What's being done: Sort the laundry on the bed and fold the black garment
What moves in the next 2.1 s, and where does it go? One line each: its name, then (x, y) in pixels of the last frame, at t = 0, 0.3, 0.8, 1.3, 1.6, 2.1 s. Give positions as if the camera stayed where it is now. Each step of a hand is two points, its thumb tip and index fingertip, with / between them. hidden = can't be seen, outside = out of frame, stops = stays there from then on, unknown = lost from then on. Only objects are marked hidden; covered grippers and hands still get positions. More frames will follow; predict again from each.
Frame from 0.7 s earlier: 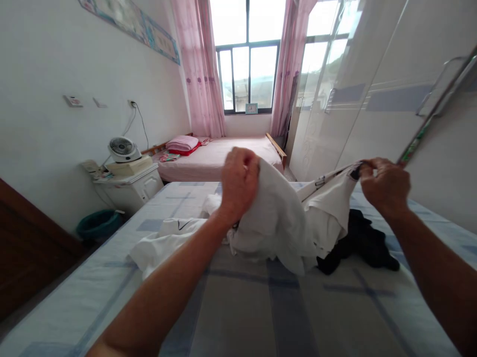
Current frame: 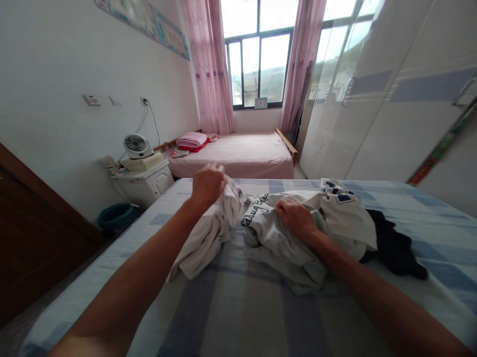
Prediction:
cream shirt with navy letters and stripes: (348, 218) (348, 218) (348, 218) (348, 218) (337, 231) (322, 187)
light grey shirt with black script: (283, 243) (291, 244) (287, 238) (318, 161) (222, 246) (218, 250)
off-white garment with pink print: (212, 226) (234, 197) (216, 226) stops
left hand: (222, 176)/(223, 176) (238, 148)/(239, 151) (220, 175)/(224, 170) (225, 102)/(231, 106) (184, 152)/(187, 152) (316, 220)/(309, 209)
right hand: (280, 206)/(279, 209) (305, 198)/(304, 202) (306, 232)/(309, 234) (396, 81)/(371, 90) (321, 219)/(321, 217) unknown

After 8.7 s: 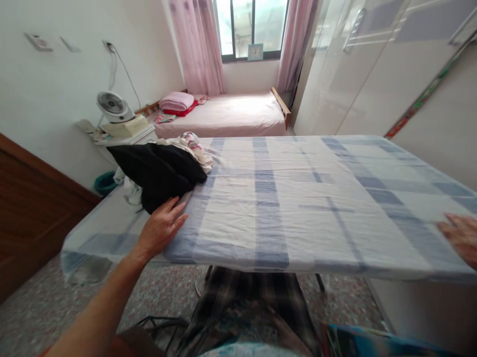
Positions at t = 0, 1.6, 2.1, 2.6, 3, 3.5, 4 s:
black shirt with white collar: (160, 174) (160, 174) (167, 179) (205, 122) (281, 180) (283, 186) (283, 162)
left hand: (190, 215)/(191, 204) (116, 186)/(120, 184) (141, 160)/(124, 152) (200, 66)/(200, 70) (245, 161)/(244, 163) (231, 173)/(224, 168) (208, 138)/(207, 129)

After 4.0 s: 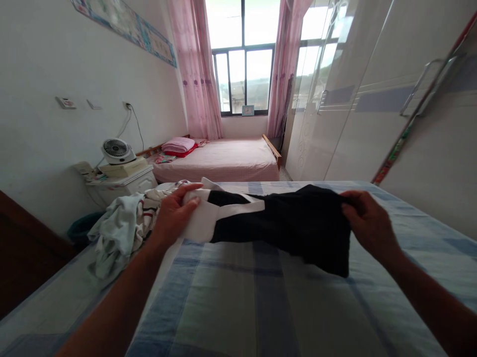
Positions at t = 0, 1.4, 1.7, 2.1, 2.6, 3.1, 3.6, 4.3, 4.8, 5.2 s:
black shirt with white collar: (279, 223) (259, 226) (258, 224) (258, 241) (255, 259) (269, 255) (291, 269) (280, 243) (278, 251) (276, 246)
left hand: (198, 200)/(199, 188) (231, 206)/(234, 201) (213, 244)/(222, 235) unknown
right hand: (339, 205)/(338, 199) (320, 210)/(318, 202) (293, 258)/(285, 245) (321, 265)/(310, 273) (306, 221)/(303, 219) (398, 208)/(400, 198) (325, 209)/(326, 215) (315, 167)/(317, 158) (356, 239)/(359, 238) (365, 214)/(373, 214)

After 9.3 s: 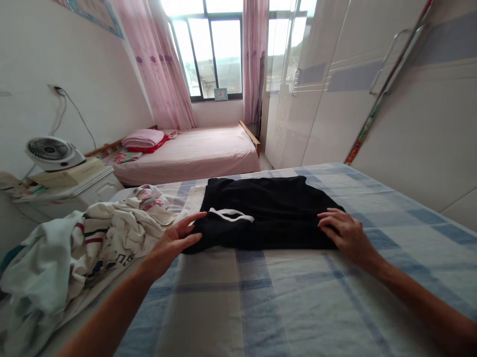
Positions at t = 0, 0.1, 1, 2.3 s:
black shirt with white collar: (265, 213) (263, 214) (266, 224) (277, 233)
left hand: (203, 234)/(205, 214) (193, 247)/(201, 222) (199, 249)/(215, 244) (190, 216)/(188, 214)
right hand: (323, 225)/(321, 226) (337, 226)/(334, 225) (351, 243)/(345, 240) (363, 212)/(354, 209)

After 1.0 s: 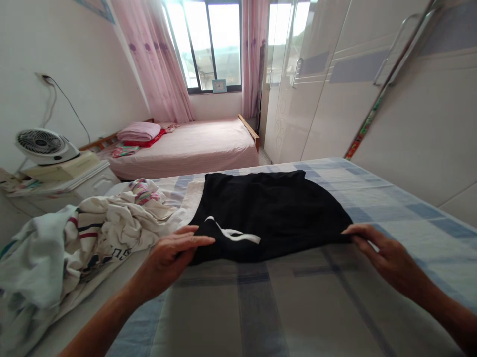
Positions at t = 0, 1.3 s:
black shirt with white collar: (265, 218) (275, 227)
left hand: (196, 243)/(213, 238) (187, 211)/(185, 209)
right hand: (349, 236)/(343, 233) (361, 206)/(353, 202)

